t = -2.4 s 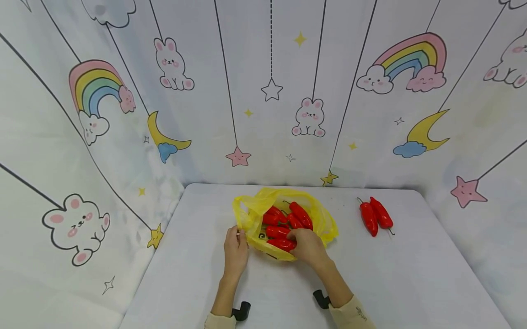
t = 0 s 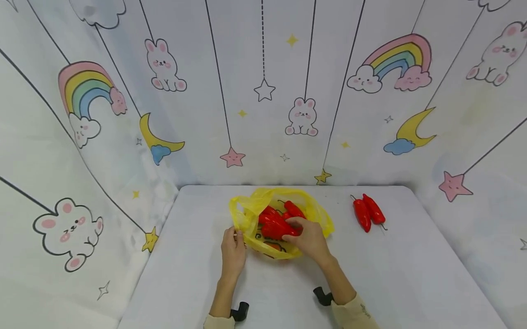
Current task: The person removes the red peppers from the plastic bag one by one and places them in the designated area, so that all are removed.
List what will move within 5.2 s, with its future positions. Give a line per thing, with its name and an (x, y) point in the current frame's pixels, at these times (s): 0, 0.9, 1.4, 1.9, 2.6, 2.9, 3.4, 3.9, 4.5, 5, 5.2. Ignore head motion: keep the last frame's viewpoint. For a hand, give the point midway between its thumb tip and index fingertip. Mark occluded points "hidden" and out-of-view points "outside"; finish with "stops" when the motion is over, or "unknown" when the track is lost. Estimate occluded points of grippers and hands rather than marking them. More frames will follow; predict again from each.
red pepper: (278, 225) (305, 207) (320, 202) (329, 200) (339, 205) (342, 206) (347, 208) (352, 210) stops
right hand: (286, 231) (312, 213) (326, 208) (336, 206) (346, 209) (349, 212) (354, 215) (359, 216) stops

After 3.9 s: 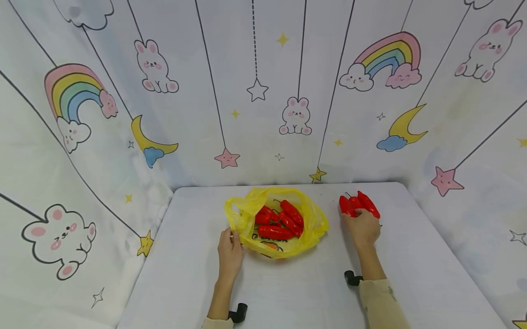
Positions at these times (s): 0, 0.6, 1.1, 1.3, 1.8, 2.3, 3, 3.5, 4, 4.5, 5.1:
right hand: (354, 214) (353, 214) (352, 215) (353, 216) (355, 213) (352, 202) (344, 194) (333, 189) (314, 191) (296, 196) (279, 214)

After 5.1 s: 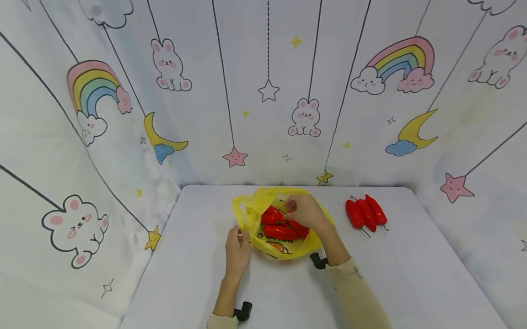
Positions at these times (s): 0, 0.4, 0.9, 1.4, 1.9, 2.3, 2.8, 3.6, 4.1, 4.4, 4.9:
red pepper: (281, 233) (281, 233) (281, 233) (277, 235) (277, 235) (278, 235) (280, 233) (287, 226) (293, 223) (295, 220) (301, 216)
right hand: (285, 215) (280, 222) (279, 229) (280, 235) (279, 237) (279, 237) (281, 234) (290, 228) (297, 224) (298, 222) (305, 217)

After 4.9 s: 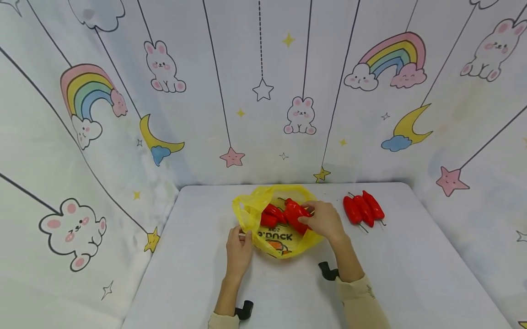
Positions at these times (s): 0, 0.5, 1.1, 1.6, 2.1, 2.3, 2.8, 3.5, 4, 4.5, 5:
red pepper: (298, 214) (303, 210) (313, 208) (324, 207) (333, 207) (335, 206) (339, 208) (342, 207) stops
right hand: (302, 214) (308, 211) (316, 208) (328, 207) (337, 206) (339, 205) (344, 208) (348, 210) (348, 211) (350, 212) (353, 214)

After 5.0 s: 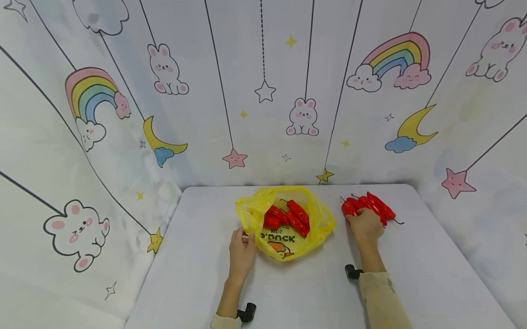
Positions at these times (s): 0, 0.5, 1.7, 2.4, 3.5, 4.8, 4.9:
right hand: (356, 216) (357, 213) (341, 186) (311, 186) (294, 208) (300, 210) (300, 210)

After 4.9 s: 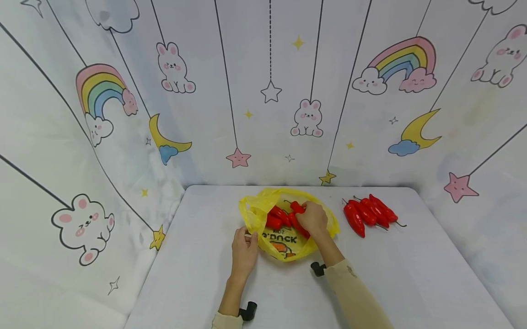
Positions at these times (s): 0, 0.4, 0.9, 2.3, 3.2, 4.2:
red pepper: (298, 208) (299, 207) (301, 205) (305, 206) (325, 211) (355, 217)
right hand: (303, 211) (303, 210) (303, 208) (309, 208) (328, 209) (359, 216)

